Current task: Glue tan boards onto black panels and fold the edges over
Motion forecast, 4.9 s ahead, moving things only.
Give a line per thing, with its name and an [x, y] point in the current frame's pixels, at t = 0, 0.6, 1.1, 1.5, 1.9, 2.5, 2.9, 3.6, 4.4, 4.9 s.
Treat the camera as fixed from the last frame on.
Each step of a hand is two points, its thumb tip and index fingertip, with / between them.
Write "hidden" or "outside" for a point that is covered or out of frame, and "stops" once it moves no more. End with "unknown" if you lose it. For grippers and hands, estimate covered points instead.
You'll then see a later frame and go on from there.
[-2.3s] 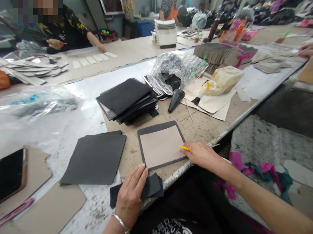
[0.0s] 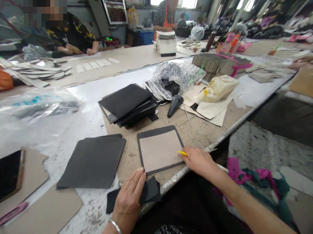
tan board: [161, 150] [161, 150] [162, 150] [162, 150] [162, 148] [162, 146] [163, 147] [162, 148] [163, 148] [163, 143]
yellow glue brush: [184, 153] [184, 154] [184, 154] [184, 153] [184, 154] [185, 155] [184, 139] [181, 141] [175, 135] [171, 131]
bunch of black strips: [141, 194] [140, 194] [141, 194] [139, 190] [152, 170] [156, 166] stops
left hand: [131, 190]/[146, 175] [134, 188]/[145, 175] [132, 190]/[145, 175] [127, 192]/[144, 174] [141, 175]/[155, 159] [145, 165]/[159, 152] [146, 164]/[160, 152] [147, 161]/[159, 152] [144, 165]/[160, 153] unknown
right hand: [182, 154]/[184, 158] [183, 154]/[185, 157] [182, 154]/[184, 157] [182, 153]/[184, 157] [182, 153]/[184, 158] [185, 154]/[187, 159] [185, 140]/[185, 142] [180, 141]/[182, 144] [176, 134]/[173, 133] [171, 135]/[172, 130]

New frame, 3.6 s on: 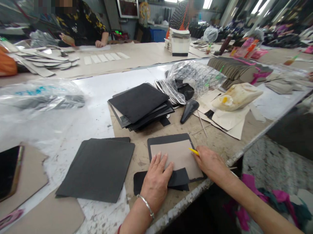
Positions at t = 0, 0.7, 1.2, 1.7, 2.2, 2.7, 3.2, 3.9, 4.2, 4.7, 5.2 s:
tan board: [176, 159] [177, 159] [175, 152] [176, 156] [175, 160] [176, 161] [173, 182] [158, 182] [163, 182] [173, 177] [178, 174]
black panel: [175, 156] [175, 156] [175, 156] [175, 156] [175, 156] [176, 156] [173, 169] [158, 170] [163, 169] [171, 165] [175, 165]
yellow glue brush: [196, 152] [190, 145] [186, 139] [188, 136] [204, 163] [211, 166] [240, 188] [209, 190] [223, 198] [222, 183] [227, 183]
bunch of black strips: [169, 181] [169, 181] [169, 179] [168, 177] [155, 198] [155, 197] [122, 227] [114, 230] outside outside outside
right hand: [195, 153]/[197, 155] [191, 144]/[187, 143] [185, 144]/[186, 138] [188, 142]/[189, 137] [204, 165]/[203, 167] [197, 164]/[200, 165] [208, 182]/[207, 178] [189, 187]/[198, 191] [195, 194]/[194, 189] [201, 181]/[199, 178] [206, 180]/[201, 175]

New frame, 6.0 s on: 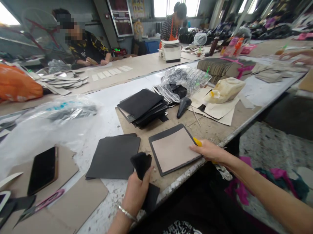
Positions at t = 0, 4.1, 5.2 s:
yellow glue brush: [199, 143] [198, 155] [222, 152]
bunch of black strips: [146, 181] [161, 201] [162, 195]
left hand: [151, 170]/[153, 170] [156, 189]/[160, 180] [156, 186]/[162, 179]
right hand: [189, 146]/[188, 148] [196, 150]/[196, 151] [220, 147]/[221, 148]

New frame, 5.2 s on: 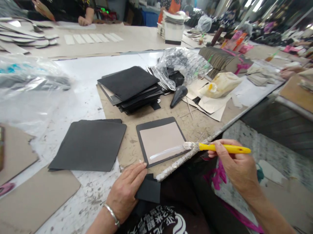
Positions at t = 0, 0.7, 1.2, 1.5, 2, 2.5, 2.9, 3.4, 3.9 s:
tan board: [163, 142] [163, 142] [163, 142] [163, 142] [163, 142] [163, 142] [165, 141] [168, 151] [169, 175]
black panel: [162, 140] [162, 140] [162, 140] [162, 140] [162, 140] [162, 140] [165, 139] [167, 149] [168, 171]
yellow glue brush: [217, 148] [214, 150] [195, 169] [174, 176] [195, 168] [225, 155] [202, 154] [214, 159] [217, 162]
bunch of black strips: [147, 189] [147, 190] [147, 191] [145, 191] [146, 192] [137, 182] [128, 174] [127, 182] [117, 195]
left hand: [140, 179]/[148, 171] [136, 179]/[149, 171] [140, 180]/[148, 172] [140, 180]/[148, 172] [135, 180]/[148, 172] [134, 176]/[142, 165] [134, 154]/[136, 152] [136, 153]/[134, 169] [132, 171]/[135, 164]
right hand: [217, 143]/[216, 144] [215, 147]/[214, 147] [192, 168]/[186, 165] [172, 178]/[165, 173] [194, 169]/[190, 165] [218, 144]/[211, 149] [188, 138]/[190, 143] [194, 143]/[199, 147] [194, 151]/[192, 156]

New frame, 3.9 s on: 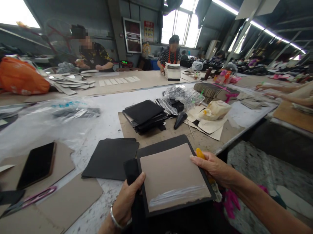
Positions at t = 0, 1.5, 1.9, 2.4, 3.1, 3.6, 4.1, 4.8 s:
tan board: [174, 177] [169, 158] [166, 157] [164, 158] [164, 159] [165, 158] [165, 158] [172, 159]
black panel: [173, 174] [168, 156] [165, 156] [163, 156] [163, 157] [164, 156] [164, 156] [171, 157]
yellow glue brush: [206, 166] [194, 152] [206, 153] [187, 163] [181, 169] [185, 164] [215, 167] [195, 190]
bunch of black strips: [135, 194] [143, 176] [144, 176] [145, 177] [144, 177] [144, 178] [144, 176] [153, 187]
left hand: [147, 174]/[147, 172] [155, 159]/[150, 166] [155, 160]/[150, 170] [154, 162]/[152, 171] [153, 162]/[151, 172] [154, 162]/[152, 172] [154, 160]/[148, 170] [162, 164]/[155, 176]
right hand: [190, 157]/[191, 164] [181, 145]/[183, 150] [205, 143]/[201, 148] [183, 161]/[182, 163] [184, 162]/[179, 168] [188, 155]/[185, 161] [213, 156]/[210, 164] [186, 167]/[191, 178]

